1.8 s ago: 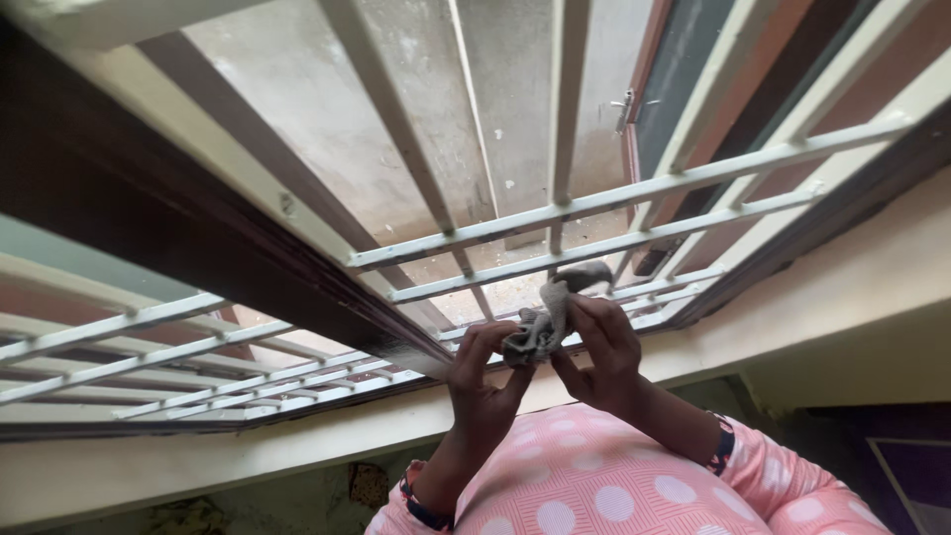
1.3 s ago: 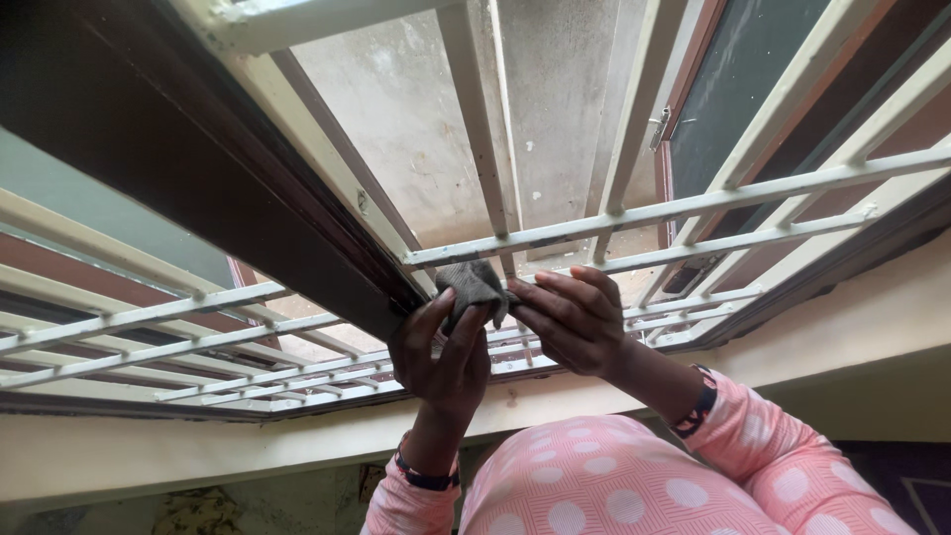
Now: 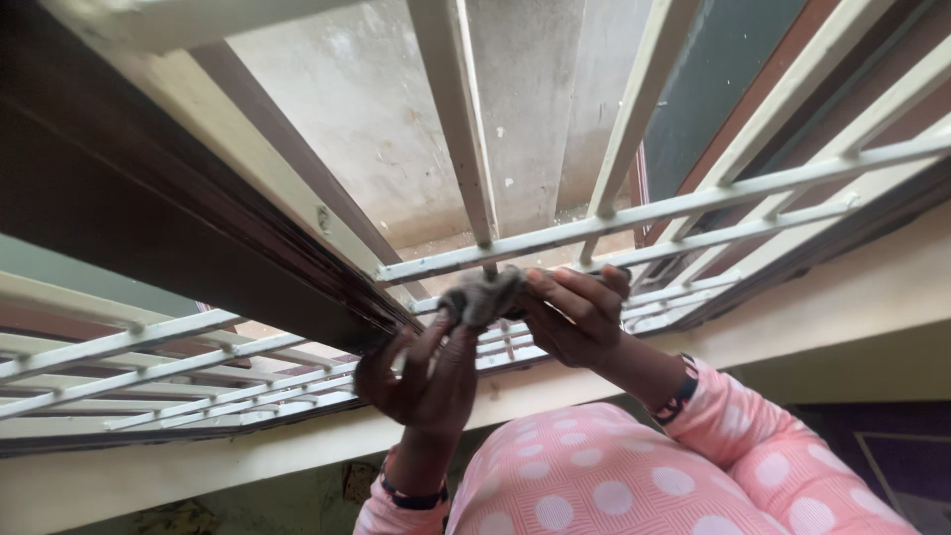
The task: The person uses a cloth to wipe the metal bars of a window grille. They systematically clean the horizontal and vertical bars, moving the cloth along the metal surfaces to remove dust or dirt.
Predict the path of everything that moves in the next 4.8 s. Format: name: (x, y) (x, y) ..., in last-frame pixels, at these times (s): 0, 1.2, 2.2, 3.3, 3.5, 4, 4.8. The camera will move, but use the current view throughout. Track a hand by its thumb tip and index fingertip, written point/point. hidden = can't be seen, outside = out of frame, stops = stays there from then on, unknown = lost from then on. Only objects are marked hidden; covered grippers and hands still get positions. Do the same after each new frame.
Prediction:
grey cleaning cloth: (496, 297) (697, 288) (540, 262) (882, 132) (887, 121) (821, 144) (465, 239)
left hand: (476, 323)/(473, 324) (649, 344)/(664, 319) (493, 310)/(490, 315) (829, 184)/(843, 162) (845, 170)/(859, 150) (743, 203)/(763, 180) (465, 267)/(453, 252)
right hand: (525, 303)/(523, 294) (677, 320)/(709, 290) (527, 300)/(518, 289) (828, 167)/(862, 160) (840, 154)/(867, 152) (769, 187)/(789, 180) (523, 257)/(507, 252)

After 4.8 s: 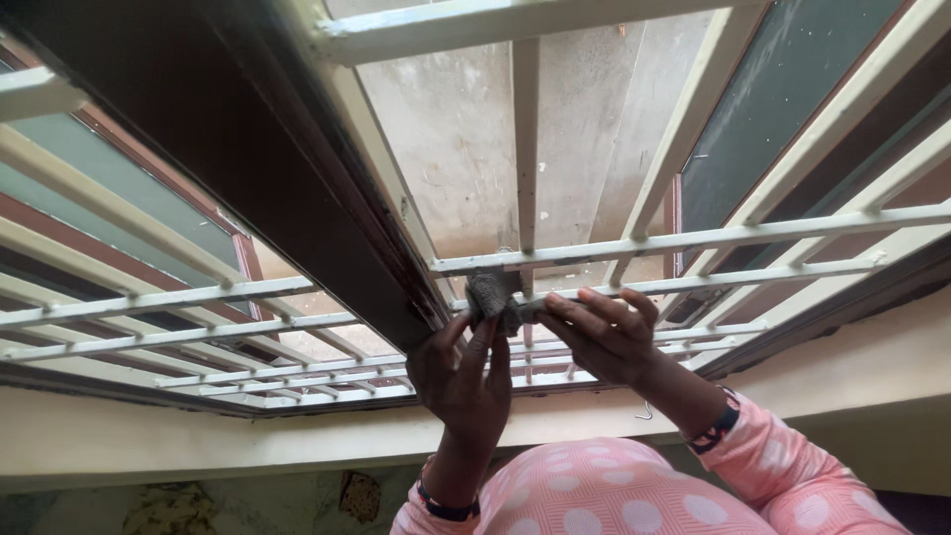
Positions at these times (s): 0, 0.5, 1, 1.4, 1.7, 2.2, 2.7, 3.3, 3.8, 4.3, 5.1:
grey cleaning cloth: (505, 302) (686, 286) (697, 268) (532, 303) (510, 309) (630, 282) (653, 254) (538, 241) (797, 204) (770, 202) (536, 238)
left hand: (503, 326)/(494, 314) (637, 308)/(644, 287) (654, 310)/(664, 287) (519, 343)/(514, 332) (495, 339)/(484, 324) (588, 304)/(612, 281) (631, 312)/(648, 295) (523, 255)/(519, 233) (740, 228)/(773, 187) (712, 227)/(731, 183) (485, 258)/(489, 237)
right hand: (555, 321)/(541, 316) (721, 277)/(724, 270) (681, 300)/(704, 272) (525, 334)/(529, 317) (505, 335)/(503, 319) (606, 300)/(615, 286) (617, 300)/(646, 267) (553, 264)/(547, 253) (758, 216)/(780, 208) (730, 223)/(758, 201) (564, 260)/(552, 248)

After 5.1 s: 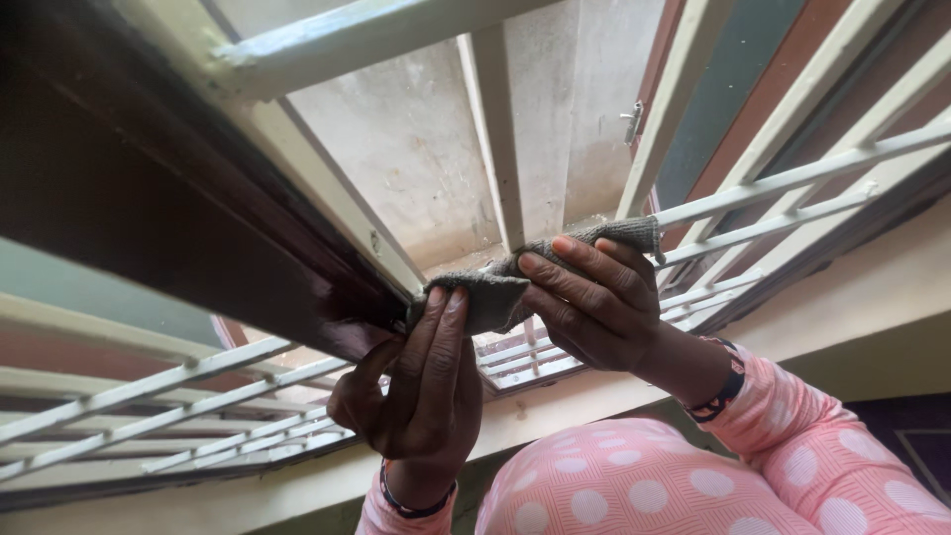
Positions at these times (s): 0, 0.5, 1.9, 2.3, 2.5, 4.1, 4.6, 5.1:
grey cleaning cloth: (508, 282) (620, 261) (504, 369) (509, 422) (511, 451) (647, 410) (561, 413) (525, 438)
left hand: (459, 316)/(458, 296) (560, 301)/(577, 265) (469, 378)/(455, 373) (475, 434)/(459, 424) (482, 461)/(466, 453) (517, 371)/(493, 371) (508, 435)/(494, 429) (493, 449)/(477, 439)
right hand: (541, 297)/(527, 287) (622, 270)/(623, 261) (561, 377)/(535, 363) (547, 427)/(525, 419) (548, 445)/(529, 437) unknown

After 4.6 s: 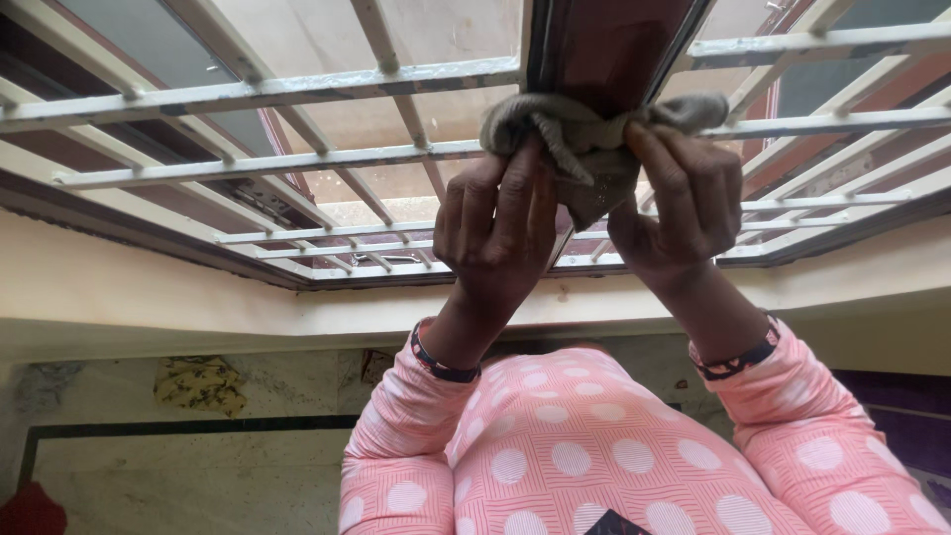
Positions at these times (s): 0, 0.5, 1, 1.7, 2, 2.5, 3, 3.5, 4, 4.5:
grey cleaning cloth: (594, 144) (535, 235) (502, 243) (318, 258) (272, 257) (320, 244) (462, 238) (533, 237) (400, 259) (279, 266)
left hand: (536, 161)/(528, 138) (503, 239)/(491, 223) (473, 244)/(472, 228) (295, 269)/(287, 259) (255, 269)/(245, 260) (322, 259)/(310, 252) (458, 258)/(452, 248) (518, 261)/(519, 251) (389, 272)/(382, 265) (259, 278)/(246, 276)
right hand: (609, 161)/(637, 123) (562, 232)/(567, 218) (535, 252)/(524, 235) (392, 277)/(362, 259) (328, 294)/(291, 278) (349, 269)/(333, 254) (481, 266)/(478, 250) (535, 256)/(542, 235) (418, 279)/(398, 255) (305, 289)/(271, 269)

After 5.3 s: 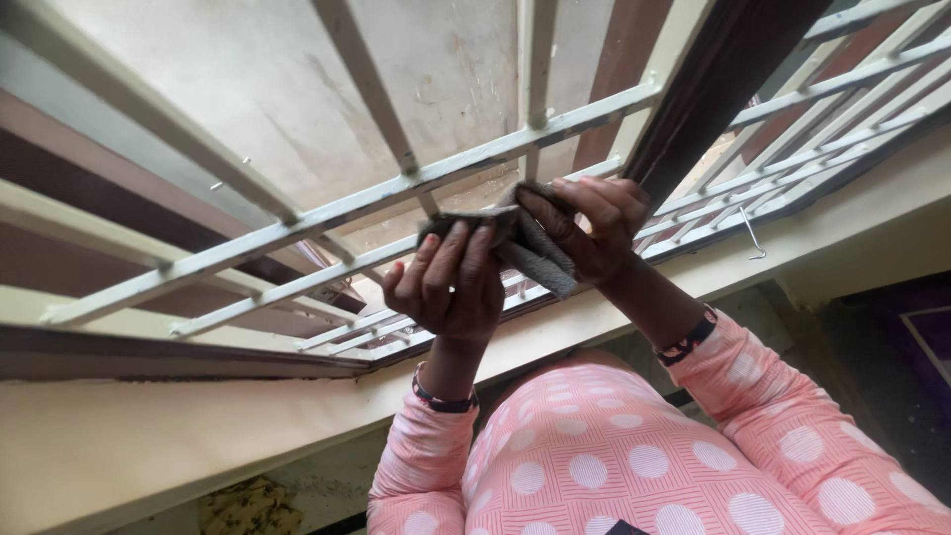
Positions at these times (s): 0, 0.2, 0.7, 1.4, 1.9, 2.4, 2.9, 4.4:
grey cleaning cloth: (520, 238) (581, 205) (590, 175) (465, 207) (284, 268) (433, 221) (587, 173) (297, 248)
left hand: (480, 243)/(483, 226) (556, 206)/(561, 188) (588, 182)/(594, 158) (439, 225)/(433, 213) (284, 279)/(275, 271) (426, 232)/(425, 223) (567, 193)/(578, 165) (278, 261)/(255, 242)
right hand: (520, 224)/(525, 198) (583, 203)/(597, 179) (590, 232)/(596, 199) (499, 224)/(490, 199) (309, 270)/(287, 255) (457, 239)/(447, 222) (594, 203)/(611, 182) (332, 269)/(312, 246)

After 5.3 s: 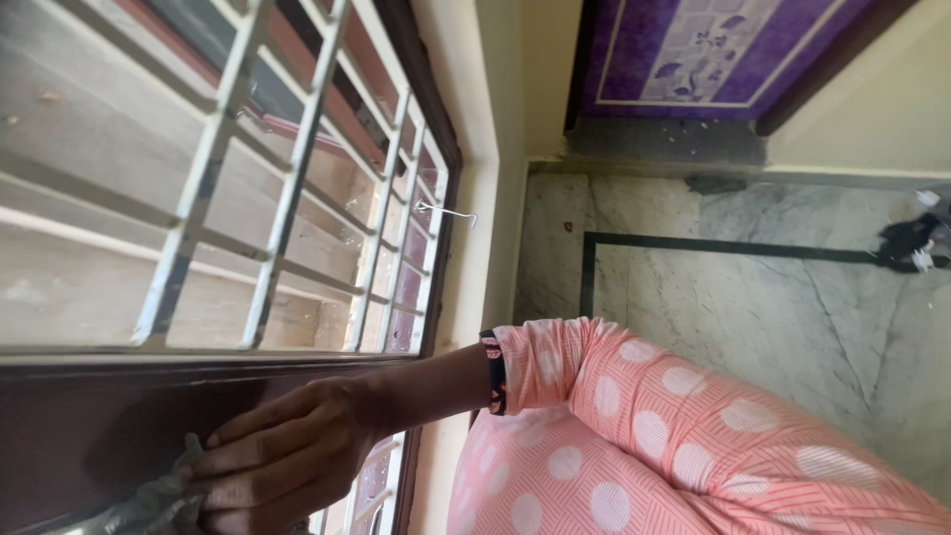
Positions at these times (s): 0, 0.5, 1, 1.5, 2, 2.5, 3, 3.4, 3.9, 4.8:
grey cleaning cloth: (156, 502) (313, 417) (250, 399) (303, 455) (345, 453) (357, 437) (236, 473) outside (317, 498) (338, 448)
right hand: (239, 512)/(220, 513) (338, 422)/(311, 406) (302, 425)/(260, 401) (301, 472)/(283, 447) (358, 459)/(333, 456) (382, 445)/(353, 426) (263, 491)/(223, 458) outside (346, 497)/(318, 469) (380, 472)/(355, 442)

